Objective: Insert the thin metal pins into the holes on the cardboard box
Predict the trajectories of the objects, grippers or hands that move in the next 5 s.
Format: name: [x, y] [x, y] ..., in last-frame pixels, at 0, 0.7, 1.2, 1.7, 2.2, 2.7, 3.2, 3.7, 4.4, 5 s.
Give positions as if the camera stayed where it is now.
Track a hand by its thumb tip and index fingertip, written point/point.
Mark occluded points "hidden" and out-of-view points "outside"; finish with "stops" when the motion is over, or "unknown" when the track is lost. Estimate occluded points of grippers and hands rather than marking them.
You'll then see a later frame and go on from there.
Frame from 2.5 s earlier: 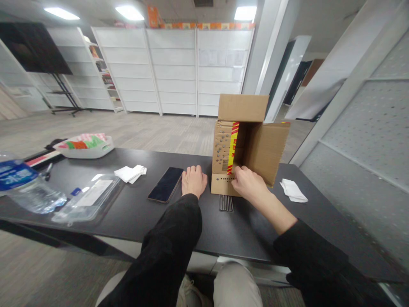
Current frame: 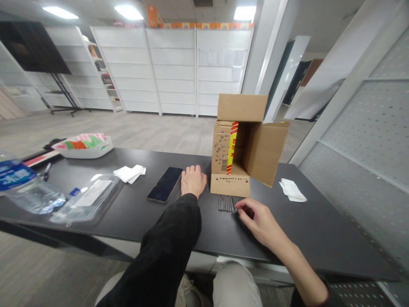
thin metal pin: hidden hidden hidden hidden hidden hidden hidden hidden [217, 198] [221, 187]
right hand: [241, 210]/[236, 210] [238, 213]/[233, 214] [238, 212]/[233, 212] [237, 201]/[234, 202] [218, 196]/[217, 194] [220, 209]/[218, 198] [220, 212]/[218, 201] [220, 211]/[217, 202] [218, 202]/[218, 201] [222, 186]/[220, 192]

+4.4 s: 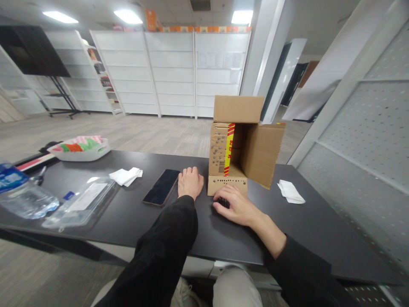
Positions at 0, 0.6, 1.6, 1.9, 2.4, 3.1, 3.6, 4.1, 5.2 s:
thin metal pin: [214, 201] [218, 189] [221, 176] [219, 177] [216, 180] stops
right hand: [215, 205]/[215, 204] [219, 189]/[218, 195] [223, 177]/[220, 177] [223, 177]/[218, 178] [218, 181]/[216, 182] [219, 181]/[217, 182] [221, 196]/[219, 199] [220, 202]/[217, 205] [212, 213]/[213, 204]

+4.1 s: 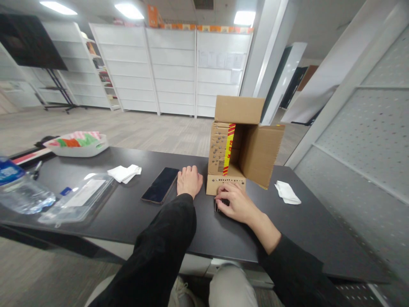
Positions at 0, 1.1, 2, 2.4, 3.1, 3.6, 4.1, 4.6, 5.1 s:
thin metal pin: hidden [213, 204] [213, 199] [220, 183] [220, 178] [217, 180] stops
right hand: [219, 201]/[215, 203] [210, 212]/[212, 203] [213, 199]/[214, 202] [222, 185]/[219, 190] [222, 178]/[219, 180] [219, 181]/[219, 183] [223, 197]/[218, 196] [220, 206]/[214, 206] [218, 205]/[214, 208]

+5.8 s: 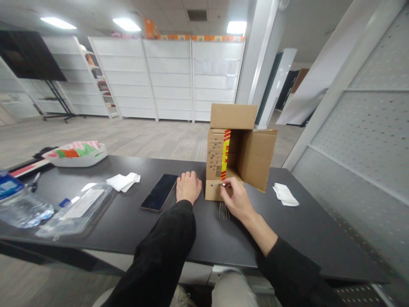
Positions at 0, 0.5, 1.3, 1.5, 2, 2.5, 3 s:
left hand: [197, 180]/[196, 180] [197, 179]/[196, 179] [198, 180]/[197, 179] [199, 179]/[198, 179] [199, 179]/[199, 179] [200, 178]/[201, 179] [205, 186]/[197, 196]

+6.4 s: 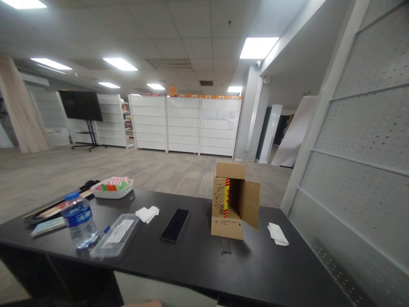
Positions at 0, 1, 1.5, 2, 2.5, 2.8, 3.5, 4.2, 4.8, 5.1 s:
thin metal pin: hidden hidden hidden hidden hidden hidden hidden [223, 240] [229, 226] [226, 221]

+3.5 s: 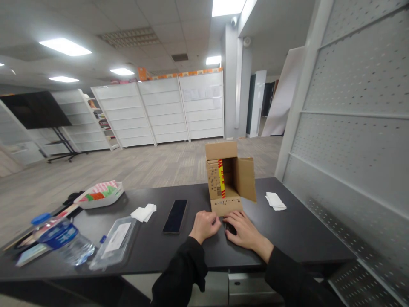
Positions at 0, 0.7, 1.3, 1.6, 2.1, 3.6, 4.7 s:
thin metal pin: hidden [224, 220] [229, 206] [225, 202] [223, 201] [222, 202] hidden
right hand: [228, 231]/[223, 223] [227, 225]/[223, 223] [232, 209]/[226, 206] [229, 205]/[224, 202] [226, 204]/[222, 202] [225, 203]/[222, 204] [228, 230]/[223, 223]

